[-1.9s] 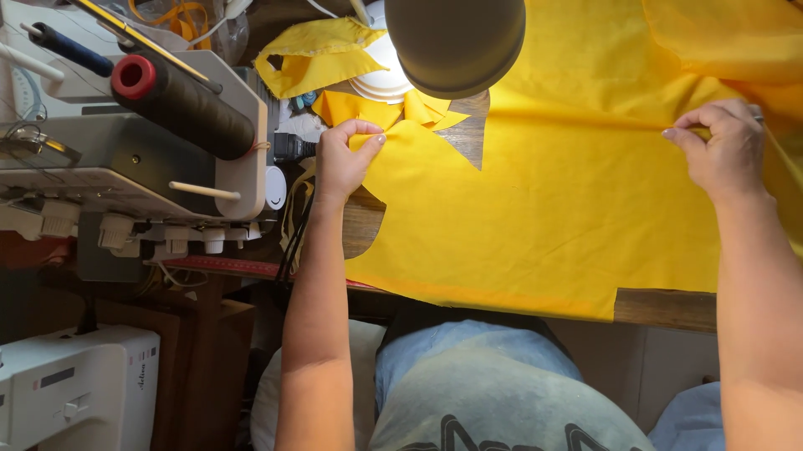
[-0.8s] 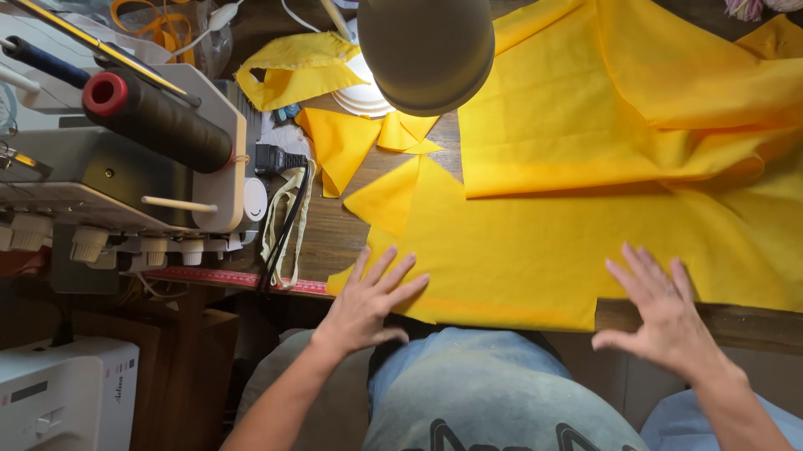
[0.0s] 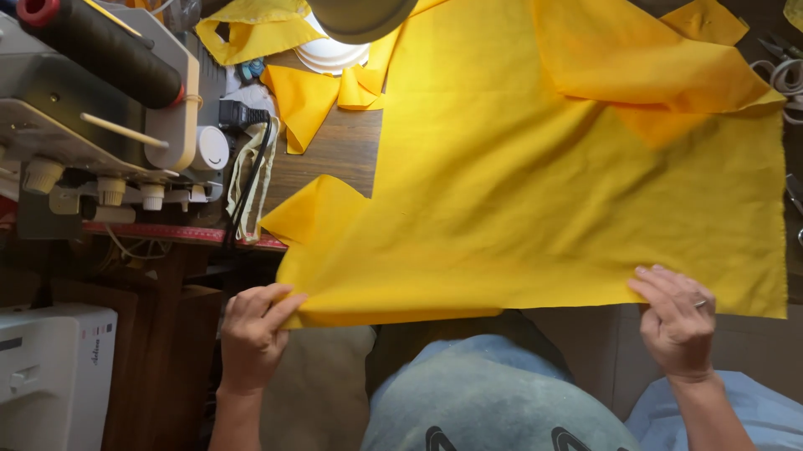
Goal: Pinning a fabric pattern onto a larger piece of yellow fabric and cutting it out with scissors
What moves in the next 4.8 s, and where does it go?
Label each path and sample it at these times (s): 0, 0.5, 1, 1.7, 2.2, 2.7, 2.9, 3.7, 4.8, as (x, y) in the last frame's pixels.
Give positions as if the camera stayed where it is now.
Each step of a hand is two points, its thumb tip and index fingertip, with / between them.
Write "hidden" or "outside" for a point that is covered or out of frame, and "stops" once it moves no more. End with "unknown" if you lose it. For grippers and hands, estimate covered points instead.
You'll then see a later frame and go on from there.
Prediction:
large yellow fabric: (552, 175) (498, 162) (503, 128) (485, 126) (582, 134) (557, 104) (537, 116) (552, 113) (576, 112)
metal scissors: (795, 203) (795, 203) (795, 203) (795, 203) (795, 203) (795, 203) (795, 203) (794, 212) (594, 68)
pinned yellow pattern piece: (705, 23) (705, 23) (730, 22) (763, 21) outside stops
left hand: (278, 314)/(301, 295) (294, 228)/(255, 189) (423, 209)/(396, 142) (428, 203)/(361, 154) (548, 172)/(509, 92) (531, 63)/outside (527, 135)/(497, 87) outside (549, 20)/(555, 9)
right hand: (666, 293)/(631, 281) (633, 258)/(635, 204) (780, 32)/(787, 19) (733, 46)/outside (790, 128)/outside (749, 137)/(773, 121) (634, 48)/(649, 19) (779, 260)/outside (612, 86)/(553, 115)

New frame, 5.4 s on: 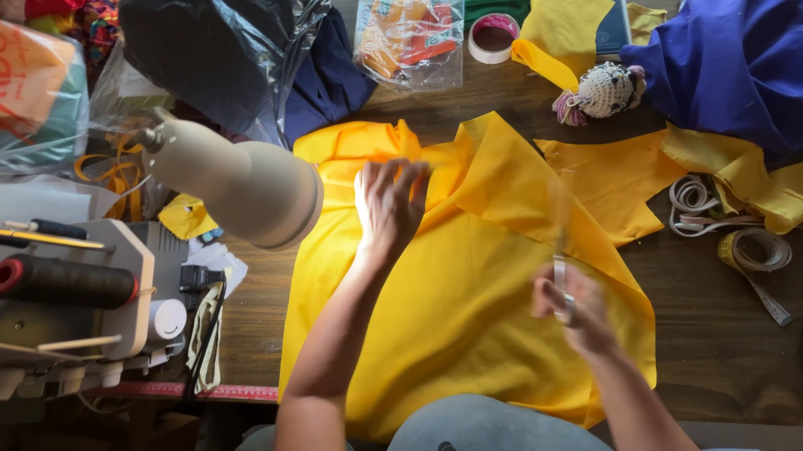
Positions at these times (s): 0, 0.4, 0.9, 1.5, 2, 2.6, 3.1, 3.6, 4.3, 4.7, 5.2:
large yellow fabric: (464, 282) (464, 282) (475, 287) (473, 250) (470, 244) (466, 283) (468, 289) (445, 271) (434, 276) (447, 271) (464, 273)
metal scissors: (561, 263) (720, 349) (710, 345) stops
long yellow fabric offcut: (358, 150) (419, 64) (488, 67) (488, 67) hidden hidden hidden hidden hidden hidden hidden
left hand: (427, 168)/(426, 168) (462, 12)/outside (441, 193)/(449, 173) (414, 153)/(391, 123) (419, 325)/(408, 274) (371, 359)/(336, 313) (441, 371)/(439, 381) (527, 399)/(510, 360) (504, 381)/(506, 369) (507, 394)/(491, 368) (528, 418)/(501, 371)
right hand: (541, 282)/(535, 283) (702, 389)/(728, 376) (585, 302)/(599, 278) (681, 179)/(688, 170) (611, 431)/(634, 364) (642, 417)/(634, 415) (622, 365)/(612, 370) (535, 300)/(531, 295) (501, 279)/(491, 274) (609, 275)/(604, 257) (626, 310)/(628, 275)

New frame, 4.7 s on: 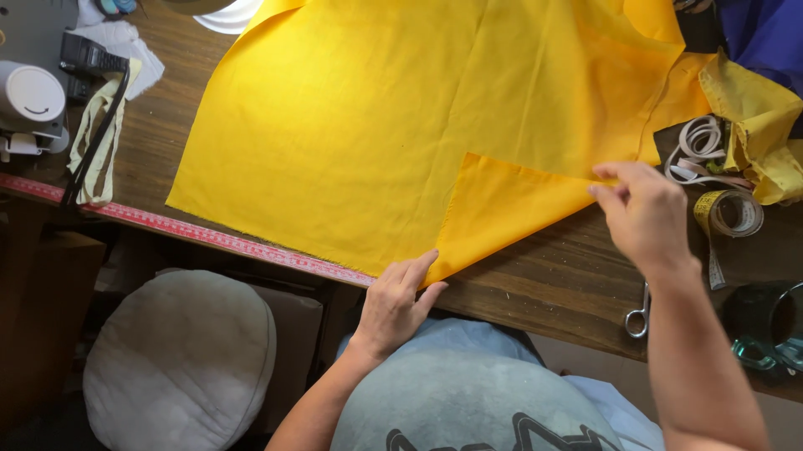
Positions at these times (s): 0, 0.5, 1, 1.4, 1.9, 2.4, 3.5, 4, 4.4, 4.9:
large yellow fabric: (420, 132) (436, 143) (435, 141) (426, 138) (435, 127) (435, 125) (429, 114) (430, 112) (431, 112) (430, 122)
left hand: (442, 284)/(434, 254) (455, 309)/(443, 260) (457, 220)/(469, 200) (459, 207)/(463, 187) (526, 334)/(539, 269) (519, 330)/(516, 252) (468, 159)/(450, 162) (465, 161)/(456, 153) (469, 210)/(451, 170) (427, 281)/(424, 270)
right hand: (592, 191)/(596, 171) (589, 235)/(608, 201) (596, 204)/(603, 189) (598, 191)/(603, 191) (597, 183)/(604, 184) (594, 183)/(603, 186) (621, 178)/(624, 170) (647, 166)/(647, 164) (676, 163)/(679, 150) (576, 186)/(587, 172)

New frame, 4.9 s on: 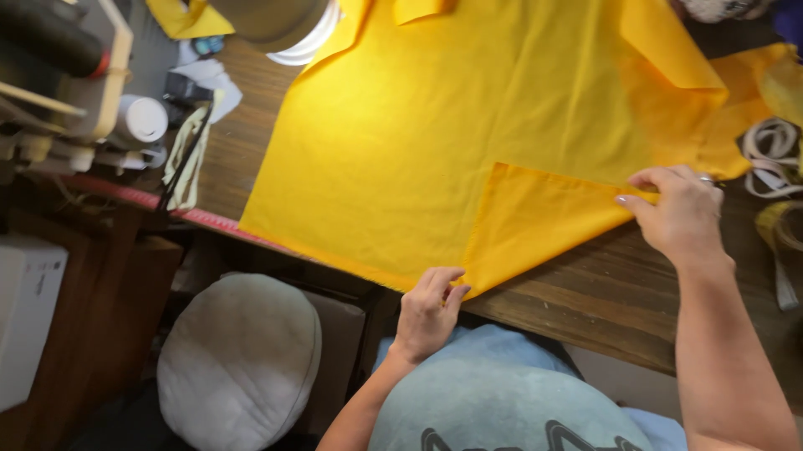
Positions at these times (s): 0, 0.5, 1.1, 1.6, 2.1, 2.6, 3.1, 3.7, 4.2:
large yellow fabric: (470, 138) (478, 135) (472, 148) (445, 158) (457, 170) (453, 154) (476, 148) (481, 135) (467, 149)
left hand: (465, 287)/(462, 277) (470, 283)/(470, 283) (451, 335)/(443, 305) (438, 324)/(429, 302) (432, 304)/(432, 304) (445, 315)/(433, 309) (455, 301)/(445, 305) (448, 291)/(439, 291) (326, 247)/(343, 229)
right hand: (621, 198)/(633, 184) (631, 199)/(640, 191) (499, 179)/(494, 156) (642, 314)/(641, 310) (594, 340)/(616, 337) (548, 221)/(554, 216) (503, 171)/(496, 154) (526, 161)/(523, 158) (636, 324)/(628, 319)

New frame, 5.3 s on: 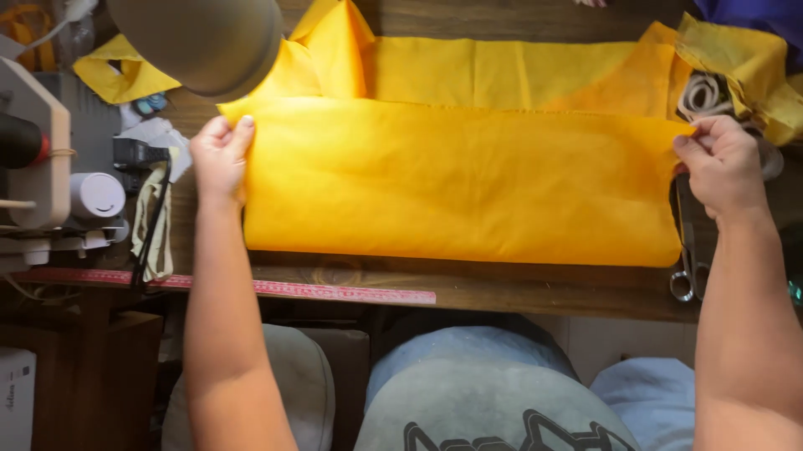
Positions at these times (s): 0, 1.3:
large yellow fabric: (464, 157) (465, 192)
left hand: (251, 120)/(237, 141) (303, 323)/(279, 293)
right hand: (679, 134)/(687, 131) (650, 229)/(655, 232)

